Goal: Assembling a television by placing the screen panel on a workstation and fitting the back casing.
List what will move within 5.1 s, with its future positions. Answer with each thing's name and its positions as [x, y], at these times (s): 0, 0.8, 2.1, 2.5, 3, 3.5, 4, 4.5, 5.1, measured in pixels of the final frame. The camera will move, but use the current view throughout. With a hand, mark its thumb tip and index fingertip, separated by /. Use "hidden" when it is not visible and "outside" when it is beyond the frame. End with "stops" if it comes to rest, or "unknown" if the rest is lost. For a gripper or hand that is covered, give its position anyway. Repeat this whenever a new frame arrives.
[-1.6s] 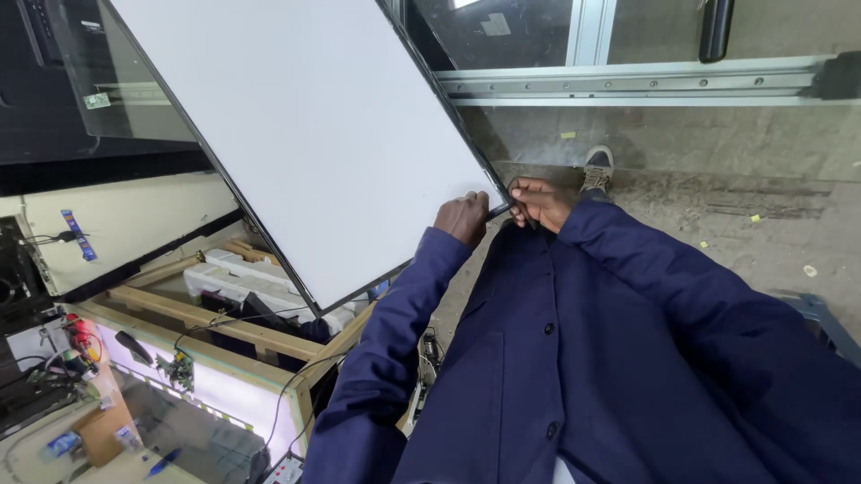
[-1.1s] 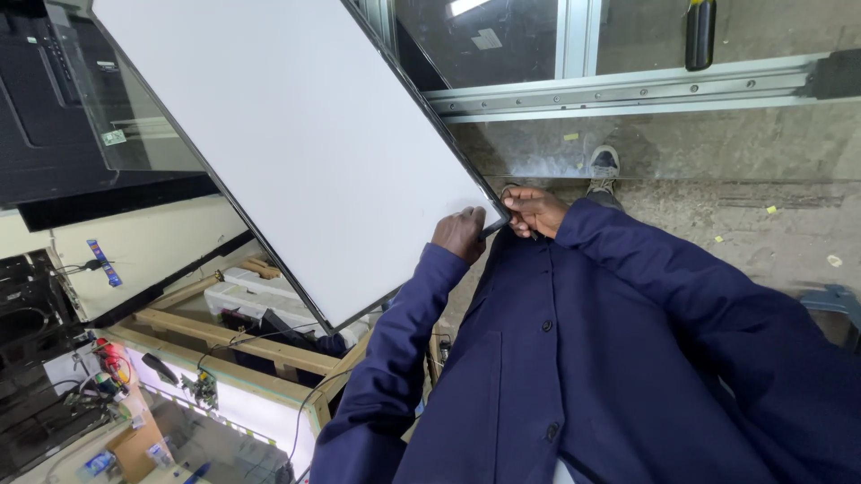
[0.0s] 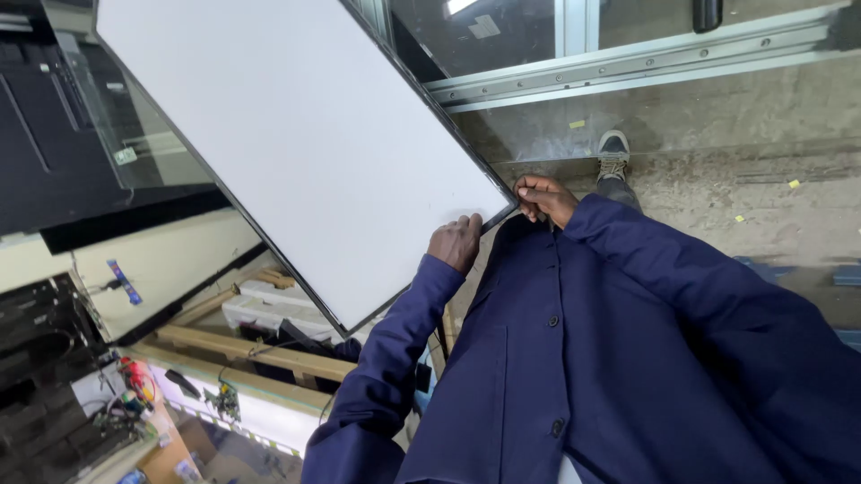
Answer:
white TV screen panel with black frame: [299, 134] [297, 160] [301, 154] [304, 156] [304, 154] [304, 154] [303, 172] stops
small thin black pry tool: [537, 212] [478, 236] [479, 232] [475, 233] [470, 232] [470, 227] [461, 224] [460, 230] [468, 223]
left hand: [475, 237]/[472, 230] [460, 245]/[452, 228] [468, 230]/[461, 213] [466, 229]/[461, 210] [469, 228]/[462, 209] [468, 227]/[461, 208] [433, 251]/[427, 232] [428, 242]/[429, 222] [425, 248]/[429, 227]
right hand: [518, 192]/[512, 198] [485, 217]/[480, 214] [480, 215]/[476, 212] [475, 215]/[471, 215] [475, 212]/[472, 213] [472, 212]/[468, 213] [460, 212]/[456, 210] [459, 207]/[456, 209] [470, 198]/[468, 198]

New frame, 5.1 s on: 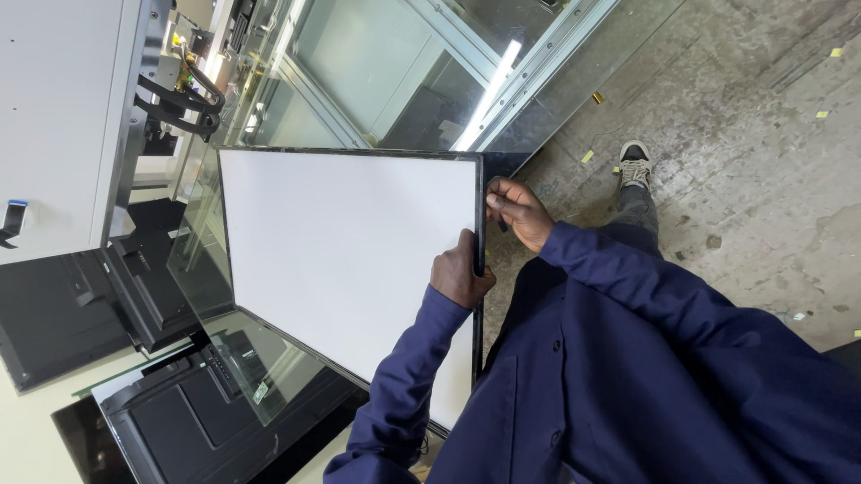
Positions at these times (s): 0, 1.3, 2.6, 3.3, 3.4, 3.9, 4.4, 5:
white TV screen panel with black frame: [350, 255] [320, 260] [349, 289] [362, 269] [363, 259] [355, 256] [353, 294] [358, 291]
small thin black pry tool: [499, 219] hidden hidden hidden hidden hidden hidden [489, 288]
left hand: [483, 271]/[474, 250] [485, 296]/[474, 285] [527, 335]/[515, 315] [522, 392]/[526, 386] [510, 397]/[513, 390] [457, 418]/[460, 409] [481, 363]/[471, 363] [484, 321]/[470, 315]
right hand: [485, 196]/[484, 199] [539, 202]/[537, 203] [424, 211]/[444, 198] [477, 247]/[480, 251] [480, 257]/[482, 259] [464, 303]/[477, 299] [452, 307]/[472, 305] [472, 273]/[470, 276]

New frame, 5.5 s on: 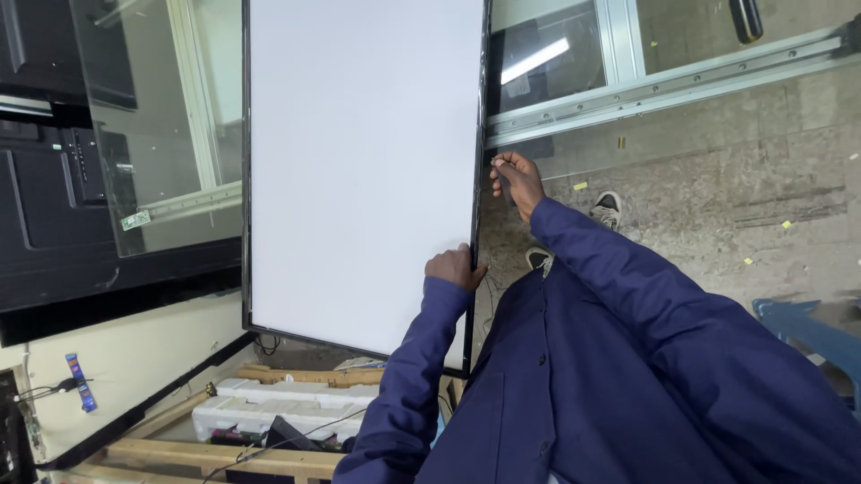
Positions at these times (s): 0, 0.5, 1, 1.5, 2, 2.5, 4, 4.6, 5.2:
white TV screen panel with black frame: [363, 148] [374, 102] [380, 65] [381, 67] [377, 66] [380, 68] [378, 69] [376, 65] [382, 52]
small thin black pry tool: [506, 188] [497, 149] [500, 132] [498, 127] [496, 129] [497, 133] [501, 126] [502, 108] hidden
left hand: [484, 266]/[464, 258] [492, 169]/[475, 157] [490, 173]/[476, 157] [488, 175]/[476, 158] [487, 176]/[476, 158] [489, 176]/[477, 158] stops
right hand: [496, 160]/[492, 163] [494, 130]/[490, 131] [494, 108]/[490, 108] [491, 107]/[488, 107] [489, 109]/[487, 109] [491, 109]/[489, 108] [491, 103]/[488, 105] [495, 91]/[493, 93] [499, 16]/[505, 26]

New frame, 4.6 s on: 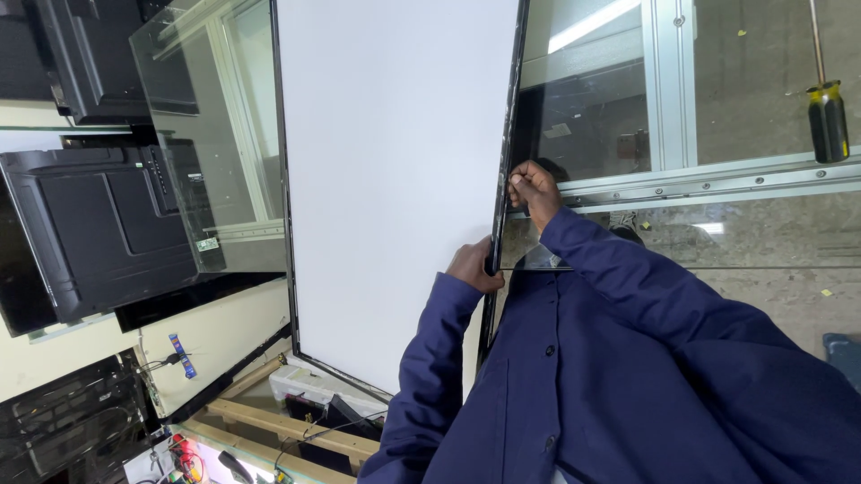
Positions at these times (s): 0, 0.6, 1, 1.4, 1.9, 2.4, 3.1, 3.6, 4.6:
white TV screen panel with black frame: [390, 161] [395, 153] [398, 170] [423, 194] [431, 186] [431, 170] [452, 172] [447, 173] [395, 191]
left hand: [502, 277]/[496, 253] [506, 270]/[493, 251] [497, 280]/[492, 266] [502, 318]/[507, 309] [456, 337]/[458, 317] [433, 321]/[420, 307] [593, 232]/[585, 211] [571, 255]/[585, 230] [560, 312]/[558, 288]
right hand: [512, 178]/[510, 179] [514, 114]/[522, 120] [497, 127]/[524, 135] [537, 182]/[553, 193] [532, 254]/[533, 253] [606, 223]/[589, 233] [648, 184]/[651, 184] [713, 165]/[702, 167] [621, 258]/[613, 255]

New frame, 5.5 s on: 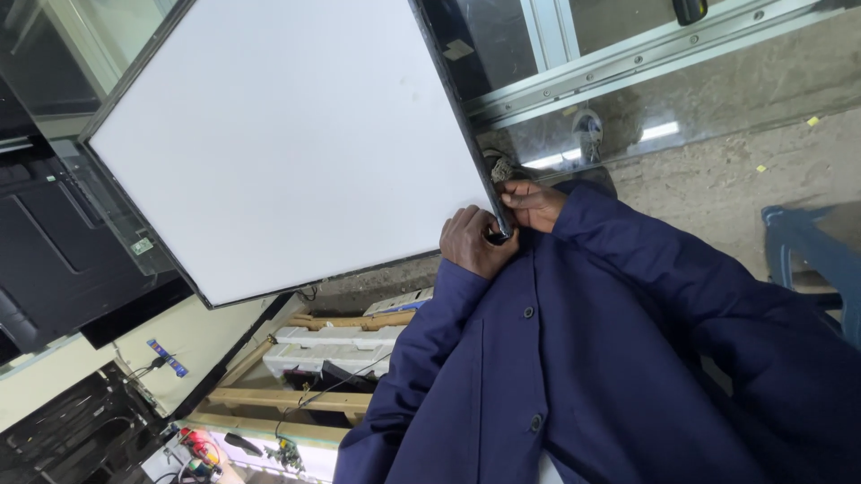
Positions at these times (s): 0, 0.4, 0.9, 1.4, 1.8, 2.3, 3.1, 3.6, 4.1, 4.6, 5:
white TV screen panel with black frame: [296, 141] [304, 141] [308, 139] [313, 141] [313, 138] [310, 138] [300, 137] stops
small thin black pry tool: hidden [510, 215] [510, 214] [512, 217] [513, 218] [515, 221] [499, 184] [501, 185] [496, 179] [501, 189] [501, 192]
left hand: [518, 230]/[493, 234] [518, 232]/[492, 236] [519, 234]/[493, 236] [520, 230]/[497, 235] [519, 231]/[495, 235] [520, 236]/[495, 238] [522, 237]/[495, 239] [523, 237]/[495, 240] [523, 238]/[494, 239] [507, 207]/[485, 215] [505, 209]/[485, 216]
right hand: [492, 201]/[482, 203] [498, 206]/[482, 206] [499, 206]/[487, 207] [506, 212]/[494, 216] [506, 216]/[492, 214] [507, 207]/[503, 212] [490, 167]/[480, 168] [490, 169]/[479, 165] [485, 166]/[468, 158] [486, 170]/[473, 167] [484, 175]/[476, 179]

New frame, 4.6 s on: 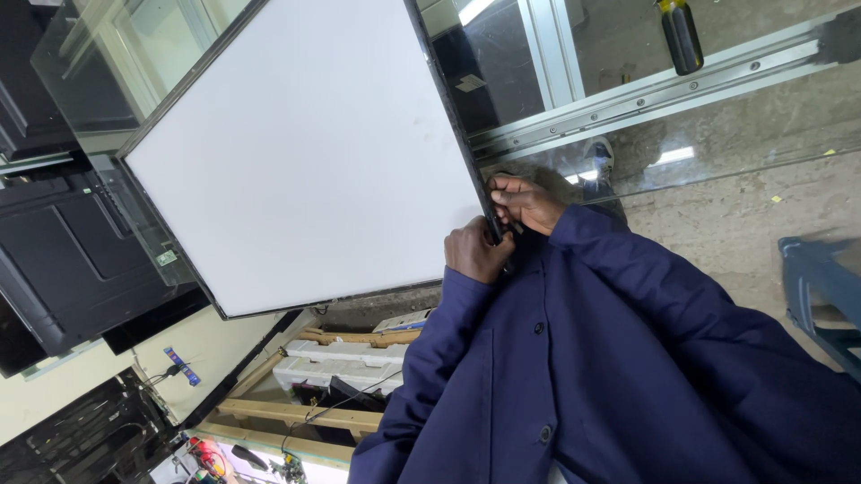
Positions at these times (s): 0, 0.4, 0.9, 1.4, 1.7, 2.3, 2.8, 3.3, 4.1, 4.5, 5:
white TV screen panel with black frame: [312, 161] [313, 162] [313, 161] [305, 158] [296, 178] [290, 179] [284, 181] [286, 181] [291, 180] [286, 177] [290, 183]
small thin black pry tool: [506, 215] [506, 218] [506, 216] [494, 161] [470, 95] hidden hidden hidden hidden hidden hidden
left hand: [510, 233]/[489, 240] [508, 235]/[489, 241] [508, 234]/[492, 238] [512, 237]/[492, 239] [512, 224]/[487, 241] [468, 91]/[452, 95] [467, 93]/[450, 98] [471, 98]/[453, 101] [471, 110]/[454, 111] [469, 114]/[454, 116] [470, 116]/[456, 118]
right hand: [491, 197]/[479, 193] [489, 201]/[481, 204] [492, 199]/[487, 202] [481, 136]/[477, 143] [454, 58]/[448, 64] outside/[423, 6] outside/[420, 2] outside outside outside outside

